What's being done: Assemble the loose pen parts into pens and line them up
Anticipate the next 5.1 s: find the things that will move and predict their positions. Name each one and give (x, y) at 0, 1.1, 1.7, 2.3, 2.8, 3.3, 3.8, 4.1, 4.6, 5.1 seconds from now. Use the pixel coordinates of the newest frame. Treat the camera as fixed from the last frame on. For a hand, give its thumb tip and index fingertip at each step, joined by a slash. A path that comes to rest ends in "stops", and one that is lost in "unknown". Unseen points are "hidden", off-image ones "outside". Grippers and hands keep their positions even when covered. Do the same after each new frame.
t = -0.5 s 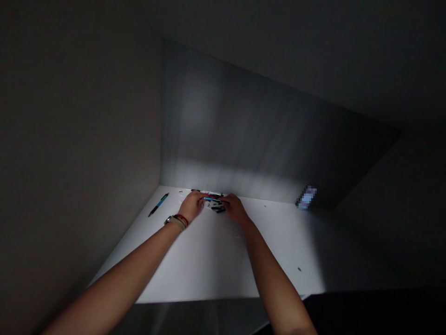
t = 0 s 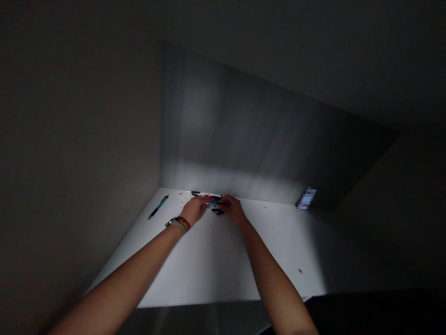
teal and black pen: (213, 204) (213, 206) (213, 203) (212, 202) (211, 202) (212, 202) (213, 198) (209, 198) (198, 192) (197, 193)
left hand: (209, 205)/(214, 203) (210, 206)/(215, 205) (208, 204)/(212, 202) (208, 203)/(213, 201) (208, 203)/(214, 200) (210, 203)/(215, 200) (211, 195)/(207, 193) (209, 191)/(206, 190) (200, 186)/(203, 190) (203, 190)/(203, 197)
right hand: (218, 206)/(219, 203) (217, 206)/(219, 205) (218, 202)/(222, 201) (220, 199)/(221, 205) (221, 198)/(222, 206) (222, 197)/(224, 208) (222, 198)/(220, 210) (218, 201)/(218, 210) (227, 196)/(225, 203) (226, 199)/(224, 204)

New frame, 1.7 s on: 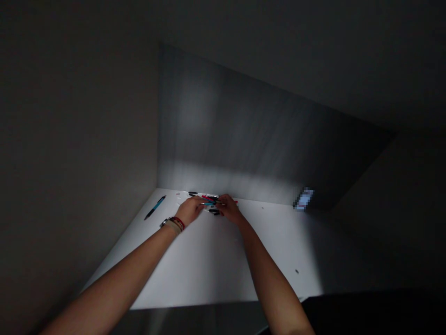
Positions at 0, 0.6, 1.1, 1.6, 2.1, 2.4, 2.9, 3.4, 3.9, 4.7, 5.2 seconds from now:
teal and black pen: (210, 204) (209, 202) (209, 203) (209, 203) (210, 198) (207, 198) (196, 193) (194, 194) (197, 203) (200, 202) (202, 202)
left hand: (205, 205)/(210, 203) (205, 204)/(210, 201) (206, 203)/(211, 201) (207, 204)/(212, 201) (209, 196)/(204, 194) (207, 191)/(203, 190) (197, 187)/(200, 191) (200, 191)/(200, 198) (198, 205)/(200, 201) (202, 204)/(204, 201) (203, 206)/(206, 203)
right hand: (216, 203)/(219, 202) (217, 199)/(219, 205) (218, 199)/(220, 207) (220, 197)/(221, 208) (220, 199)/(218, 210) (215, 201)/(215, 211) (224, 196)/(222, 203) (224, 199)/(222, 204) (226, 204)/(222, 205) (223, 210)/(220, 209) (222, 211)/(220, 209)

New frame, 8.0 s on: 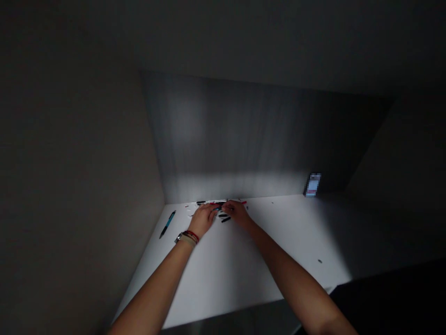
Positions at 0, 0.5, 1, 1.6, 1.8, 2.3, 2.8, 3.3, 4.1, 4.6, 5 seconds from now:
teal and black pen: (219, 208) (218, 207) (219, 207) (220, 206) (220, 207) (220, 206) (220, 206) (233, 204) (220, 207) (197, 207) (181, 212)
left hand: (216, 211)/(221, 206) (216, 210)/(221, 206) (218, 211)/(221, 207) (218, 211)/(222, 208) (218, 210)/(222, 207) (218, 210)/(221, 207) (218, 210)/(220, 206) (219, 209)/(218, 201) (221, 213)/(221, 206) (196, 210)/(195, 208) (180, 215)/(178, 216)
right hand: (221, 209)/(223, 210) (221, 208)/(224, 212) (221, 204)/(226, 215) (221, 204)/(226, 212) (222, 204)/(226, 213) (223, 204)/(224, 211) (222, 204)/(224, 213) (233, 193)/(233, 192) (222, 203)/(223, 199) (216, 208)/(215, 208) (214, 210)/(215, 217)

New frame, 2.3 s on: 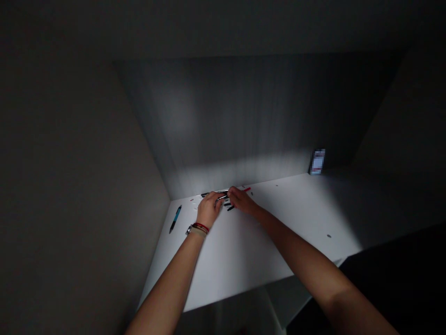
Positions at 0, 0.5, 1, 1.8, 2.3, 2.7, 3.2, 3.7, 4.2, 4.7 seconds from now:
teal and black pen: (224, 195) (224, 196) (237, 192) (225, 197) (202, 199) (188, 206) (182, 210) (173, 213) (171, 212) (169, 219)
teal and black pen: (176, 219) (176, 219) (176, 219) (176, 219) (176, 219) (176, 219) (176, 219) (176, 219) (166, 219) (165, 220)
left hand: (223, 199)/(226, 196) (222, 199)/(224, 196) (223, 198)/(221, 191) (226, 202)/(225, 195) (202, 202)/(201, 200) (187, 208)/(186, 210) (181, 215)/(180, 215) (194, 215)/(189, 208) (181, 223)/(185, 214) (196, 219)/(187, 214)
right hand: (226, 193)/(229, 200) (226, 193)/(230, 202) (235, 181)/(235, 180) (226, 192)/(227, 188) (221, 198)/(220, 198) (219, 200)/(221, 206) (219, 201)/(220, 208) (217, 203)/(219, 209) (218, 204)/(221, 211) (216, 207)/(220, 211)

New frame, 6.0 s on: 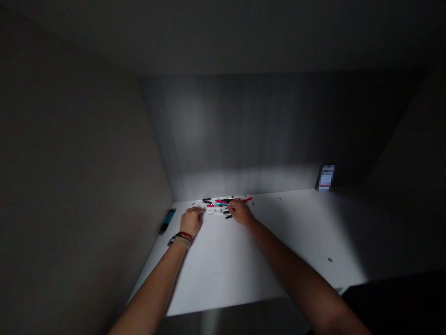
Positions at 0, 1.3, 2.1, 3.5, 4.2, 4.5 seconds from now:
pen barrel with black grip: (227, 211) (222, 208) (194, 201) (215, 208) stops
left hand: (200, 215)/(205, 211) (223, 215)/(223, 205) (196, 202)/(196, 201) (220, 210)/(221, 205) (221, 212)/(220, 208) (221, 212)/(219, 209)
right hand: (230, 209)/(227, 209) (221, 206)/(222, 201) (235, 205)/(233, 206) (225, 203)/(226, 203) (223, 210)/(223, 208) (223, 210)/(224, 209)

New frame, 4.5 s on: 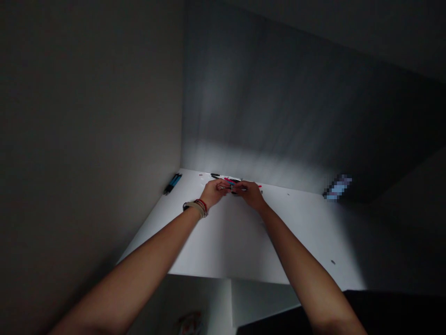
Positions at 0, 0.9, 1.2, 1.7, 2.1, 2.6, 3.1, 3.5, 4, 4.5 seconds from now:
pen barrel with black grip: (227, 187) (226, 188) (226, 188) (219, 181) (218, 179) (219, 183) (222, 183) (224, 183) (226, 183) (223, 184)
left hand: (232, 191)/(230, 187) (232, 191)/(231, 188) (234, 191)/(232, 188) (225, 177)/(225, 177) (223, 175)/(217, 177) (226, 179)/(220, 179) (228, 182)/(222, 180) (229, 184)/(223, 182) (228, 189)/(229, 188) (227, 189)/(226, 187)
right hand: (233, 189)/(233, 189) (234, 186)/(235, 195) (233, 186)/(234, 195) (245, 182)/(244, 187) (237, 195)/(236, 195) (237, 193)/(235, 194) (237, 185)/(235, 186) (236, 183)/(236, 184) (240, 187)/(239, 188) (241, 196)/(240, 196)

